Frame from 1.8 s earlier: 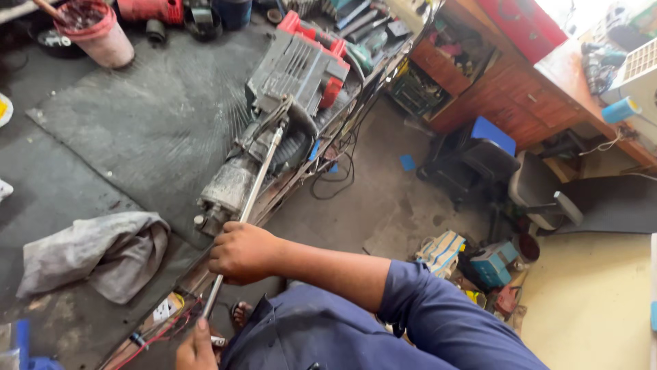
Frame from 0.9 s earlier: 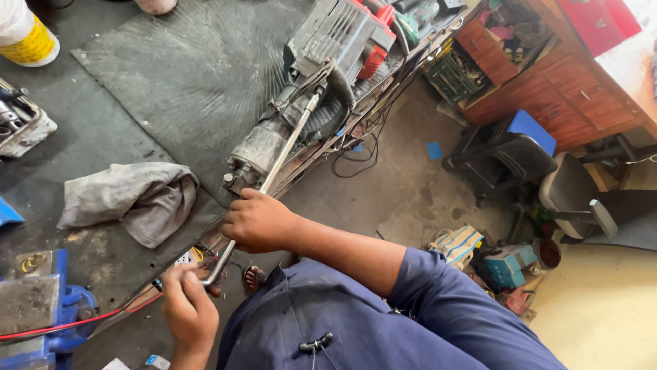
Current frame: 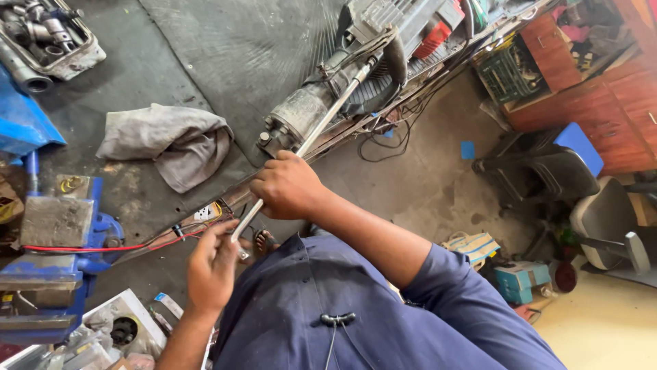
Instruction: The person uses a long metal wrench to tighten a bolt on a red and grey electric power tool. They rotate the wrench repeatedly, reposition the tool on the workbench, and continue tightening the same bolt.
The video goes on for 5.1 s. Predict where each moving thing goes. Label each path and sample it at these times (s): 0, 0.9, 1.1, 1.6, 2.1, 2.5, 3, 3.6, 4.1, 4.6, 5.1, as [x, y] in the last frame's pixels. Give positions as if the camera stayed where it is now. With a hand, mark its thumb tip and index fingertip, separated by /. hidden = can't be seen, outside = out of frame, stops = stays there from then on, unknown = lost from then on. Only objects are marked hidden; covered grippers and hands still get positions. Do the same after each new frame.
long L-shaped metal socket wrench: [299, 154] [301, 160] [298, 158] [297, 160] [299, 163] [298, 163] [298, 161] [295, 161] [298, 160] [292, 169] [293, 167]
left hand: [235, 242]/[234, 222] [246, 247]/[237, 230] [247, 239]/[240, 224] [253, 260]/[234, 231] [226, 239]/[224, 229] [243, 249]/[222, 230] [225, 242]/[235, 230] [218, 232]/[231, 234] [235, 238]/[228, 229] [224, 238]/[235, 224] [214, 235]/[218, 224]
right hand: [265, 203]/[270, 195] [264, 204]/[273, 200] [261, 204]/[268, 200] [265, 211]/[268, 201] [267, 210]/[272, 205] [269, 211]/[273, 206] [269, 214]/[270, 205] [260, 209]/[268, 202] [265, 211]/[265, 203] [291, 172]/[277, 172] [293, 171]/[278, 175]

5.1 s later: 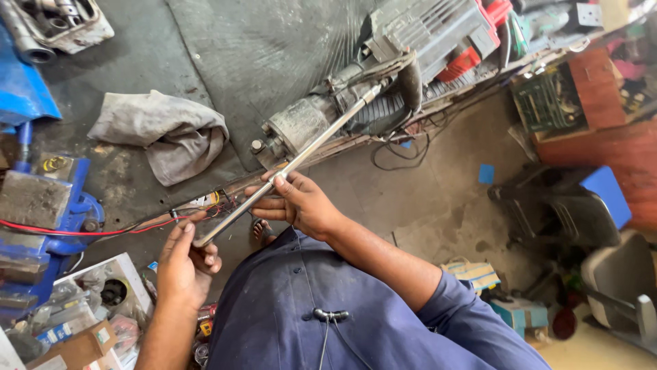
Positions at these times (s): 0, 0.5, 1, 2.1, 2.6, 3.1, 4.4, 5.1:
left hand: [189, 229]/[198, 218] [211, 240]/[213, 226] [205, 248]/[183, 237] [207, 249]/[212, 221] [196, 232]/[194, 212] [224, 251]/[197, 219] [195, 223]/[226, 240] [210, 239]/[219, 221]

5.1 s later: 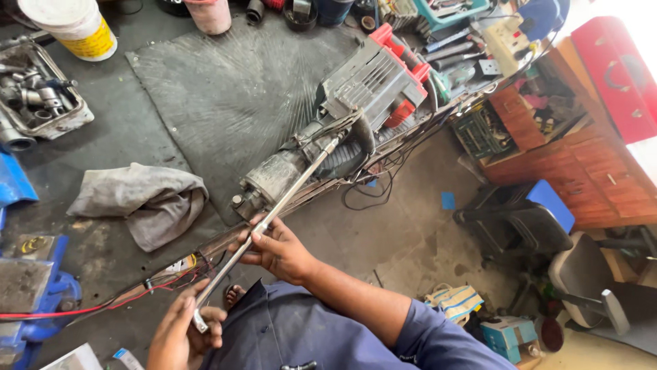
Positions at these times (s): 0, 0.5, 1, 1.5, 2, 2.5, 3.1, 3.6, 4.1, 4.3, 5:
left hand: [194, 302]/[200, 283] [221, 329]/[208, 308] [180, 291]/[197, 289] [191, 301]/[205, 285] [168, 300]/[197, 307] [202, 309]/[187, 294] [207, 311]/[190, 298] [175, 285]/[191, 283] [188, 319]/[200, 296] [183, 334]/[201, 299] [243, 271]/[242, 258]
right hand: [257, 235]/[253, 222] [259, 235]/[255, 224] [258, 239]/[247, 226] [262, 233]/[247, 224] [262, 233]/[249, 227] [262, 238]/[246, 230] [255, 235]/[246, 231] [263, 234]/[248, 226] [265, 235]/[253, 222] [268, 232]/[257, 215] [276, 214]/[260, 211]

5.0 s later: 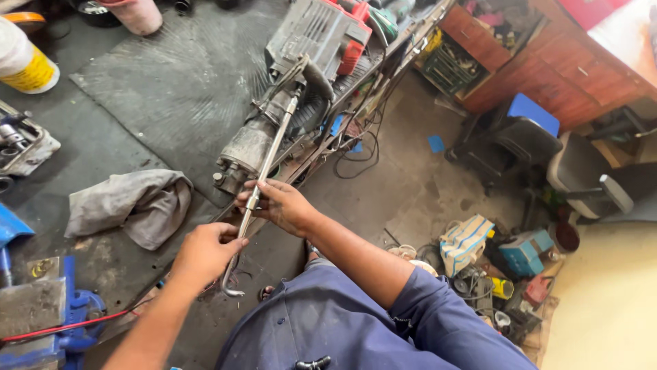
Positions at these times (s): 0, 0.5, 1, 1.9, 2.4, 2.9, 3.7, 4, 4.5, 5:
long L-shaped metal socket wrench: [257, 192] [254, 193] [249, 207] [259, 220] [265, 277] [271, 262] [273, 272] [283, 265] [237, 251] [213, 180]
black side handle with metal bracket: [314, 82] [314, 82] [314, 82] [314, 82] [314, 82] [314, 82] [314, 82] [314, 82] [308, 109] [309, 124]
left hand: [247, 241]/[243, 232] [254, 228]/[247, 224] [258, 233]/[249, 217] [265, 226]/[251, 235] [274, 281]/[264, 281] [278, 263]/[269, 264] [280, 275]/[271, 279] [292, 270]/[285, 275] [246, 257]/[230, 266] [214, 189]/[201, 199]
right hand: [259, 180]/[244, 183] [253, 180]/[243, 185] [312, 161]/[312, 153] [319, 58]/[313, 39] [301, 95]/[299, 91] [294, 93]/[291, 81] unknown

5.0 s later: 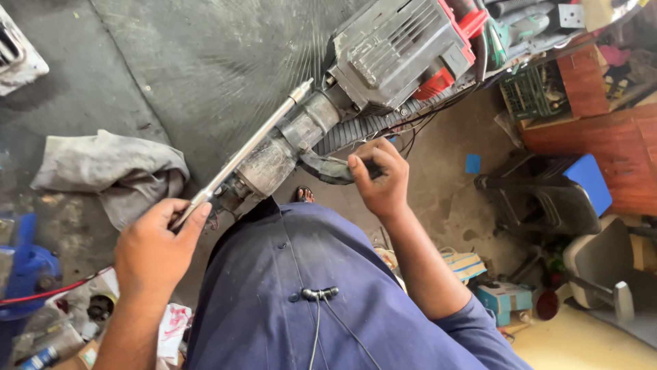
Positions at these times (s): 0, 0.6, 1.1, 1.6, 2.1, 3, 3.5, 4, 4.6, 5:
long L-shaped metal socket wrench: [208, 191] [207, 185] [225, 217] [215, 187] [218, 190] [218, 188] [241, 163] [226, 183] [225, 183] [236, 177]
left hand: [205, 207]/[189, 208] [199, 204]/[188, 194] [215, 234]/[213, 210] [205, 205]/[198, 184] [207, 209]/[199, 187] [209, 206]/[201, 187] [212, 202]/[195, 185] [158, 277]/[136, 251] [176, 235]/[164, 245] [171, 239]/[165, 245]
right hand: [351, 158]/[356, 161] [369, 154]/[371, 147] [327, 167]/[308, 146] [254, 234]/[246, 210] [255, 229]/[248, 207] [255, 228]/[246, 208] [222, 216]/[208, 184] [217, 211]/[224, 183] [218, 208]/[222, 182] [207, 217]/[226, 182]

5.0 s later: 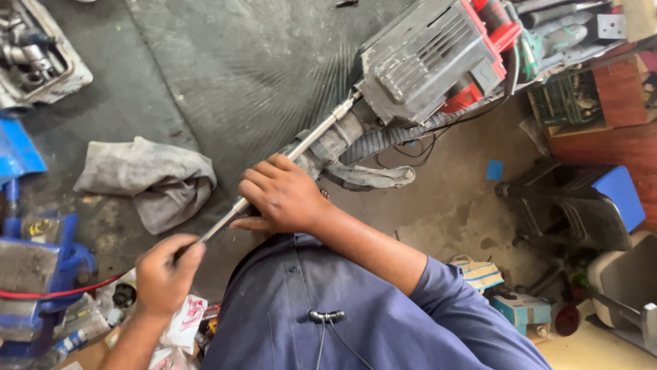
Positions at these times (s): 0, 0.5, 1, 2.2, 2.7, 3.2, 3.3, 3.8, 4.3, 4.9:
long L-shaped metal socket wrench: [262, 187] [253, 193] [250, 192] [244, 200] [247, 191] [246, 197] [248, 195] [241, 200] [240, 203] [245, 192]
red and grey demolition hammer: [372, 103] [371, 102] [373, 103] [360, 117] stops
grey cloth rag: [152, 179] [152, 179] [152, 179] [152, 179] [152, 179] [152, 179] [152, 179] [152, 179] [174, 174] [231, 164]
left hand: [199, 245]/[193, 249] [170, 272]/[180, 266] [155, 273]/[174, 280] [178, 272]/[180, 241] [170, 267]/[191, 244] [171, 283]/[167, 265] [167, 277]/[168, 264] [147, 257]/[180, 264] [151, 258]/[181, 265] [140, 246]/[173, 262]
right hand: [235, 227]/[254, 194] [229, 229]/[254, 194] [231, 224]/[253, 193] [198, 255]/[198, 244] [208, 246]/[214, 237] [196, 242]/[204, 240] [195, 240]/[207, 239] [184, 255]/[171, 231] [197, 183]/[184, 157] [194, 219]/[223, 213]

